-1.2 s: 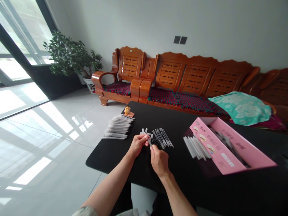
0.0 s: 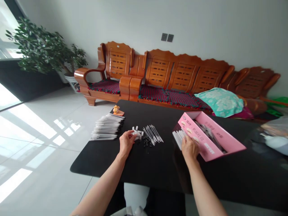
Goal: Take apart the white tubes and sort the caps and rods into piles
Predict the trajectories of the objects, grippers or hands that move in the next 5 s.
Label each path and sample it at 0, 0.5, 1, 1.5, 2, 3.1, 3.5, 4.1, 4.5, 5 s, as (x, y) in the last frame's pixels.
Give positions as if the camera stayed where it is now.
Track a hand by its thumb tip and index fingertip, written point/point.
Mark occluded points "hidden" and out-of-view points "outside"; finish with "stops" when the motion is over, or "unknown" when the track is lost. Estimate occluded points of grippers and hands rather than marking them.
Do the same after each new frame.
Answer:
white tube: hidden (103, 139) (102, 139) (102, 142) (131, 132) (133, 133) stops
left hand: (136, 135)/(135, 132) (136, 134)/(135, 132) (116, 138)/(118, 134) (109, 143)/(111, 142) (138, 136)/(140, 136) (135, 130)/(136, 134) stops
right hand: (184, 138)/(183, 138) (162, 138)/(161, 138) (157, 140)/(156, 140) (157, 140)/(156, 140) (148, 140)/(145, 136) (144, 142)/(142, 142) stops

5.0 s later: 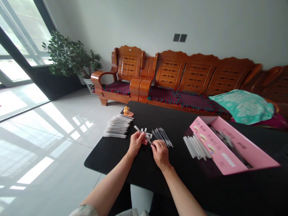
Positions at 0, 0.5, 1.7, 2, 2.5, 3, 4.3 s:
white tube: (143, 134) (142, 134) (137, 132) (136, 132) (149, 139) (148, 147) (149, 145)
left hand: (145, 132)/(145, 136) (145, 132)/(145, 135) (138, 130)/(139, 132) (138, 129)/(139, 131) (149, 137)/(150, 137) (147, 137)/(151, 138) (147, 137)/(149, 139)
right hand: (153, 144)/(152, 145) (152, 145)/(151, 142) (158, 142)/(156, 143) (169, 142)/(168, 143) (152, 144)/(150, 142) (150, 146)/(144, 151) (150, 146)/(147, 152)

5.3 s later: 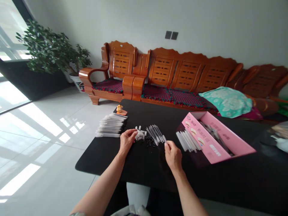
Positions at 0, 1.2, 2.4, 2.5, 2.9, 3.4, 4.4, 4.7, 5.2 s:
white tube: (108, 136) (108, 135) (139, 135) stops
left hand: (138, 132)/(137, 131) (122, 134)/(124, 133) (148, 139)/(151, 140) (146, 136)/(148, 135) (140, 131)/(143, 134) stops
right hand: (168, 143)/(166, 143) (160, 138)/(160, 138) (152, 143)/(150, 139) (154, 142)/(152, 139) (151, 143)/(149, 140) (150, 144)/(149, 144) stops

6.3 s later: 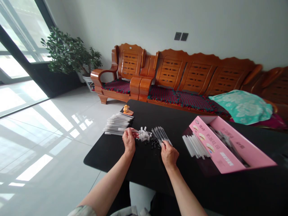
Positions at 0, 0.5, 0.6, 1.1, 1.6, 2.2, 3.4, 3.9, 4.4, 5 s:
white tube: (129, 131) (144, 136) (144, 136) (139, 133) (145, 136) (148, 141) (147, 144) (145, 146) (146, 143) (149, 146)
thin rod: (162, 142) (155, 143) (155, 143) (157, 138) (154, 134) hidden hidden hidden hidden hidden
left hand: (130, 128)/(133, 130) (148, 134)/(148, 135) (148, 134)/(147, 136) (142, 130)/(142, 134) (148, 135)/(148, 136) (151, 138)/(150, 138) (145, 133)/(148, 139) (143, 132)/(146, 137) (144, 131)/(147, 136) (140, 129)/(142, 131)
right hand: (164, 143)/(163, 142) (158, 145)/(156, 143) (157, 145)/(155, 144) (161, 143)/(160, 142) (160, 143)/(159, 144) (153, 147)/(153, 147) (148, 142)/(145, 148) (145, 141)/(140, 148) (146, 141)/(144, 147) (151, 148)/(148, 150)

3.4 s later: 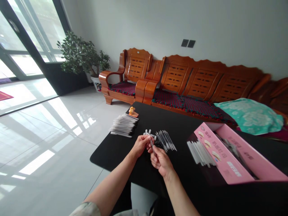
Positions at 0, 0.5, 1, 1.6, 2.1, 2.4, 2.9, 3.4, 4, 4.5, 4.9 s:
white tube: (153, 147) (151, 149) (152, 145) (155, 149) (195, 148) hidden hidden hidden hidden hidden hidden
left hand: (151, 136)/(154, 141) (149, 135)/(152, 140) (150, 134)/(152, 139) (146, 131)/(148, 134) (150, 138)/(149, 135) (150, 139)/(149, 135) (148, 139)/(149, 135) (150, 140)/(150, 135) (149, 139)/(150, 135) (135, 138)/(138, 134) (131, 139)/(134, 138)
right hand: (154, 145)/(150, 151) (150, 144)/(145, 150) (151, 144)/(149, 149) (156, 151)/(152, 153) (194, 148)/(194, 148) (188, 146)/(187, 146) (185, 144)/(178, 145) (183, 144)/(177, 146) stops

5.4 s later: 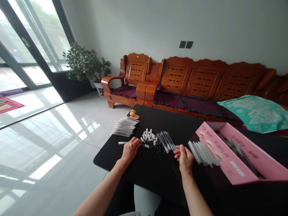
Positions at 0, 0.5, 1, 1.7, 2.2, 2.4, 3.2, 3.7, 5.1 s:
white tube: (129, 143) (147, 135) (151, 135) (145, 136) stops
left hand: (140, 143)/(143, 143) (154, 144)/(159, 142) (151, 138)/(153, 137) (148, 136)/(149, 138) stops
right hand: (181, 145)/(176, 147) (158, 145)/(156, 148) (160, 147)/(158, 146) (155, 148)/(154, 146) stops

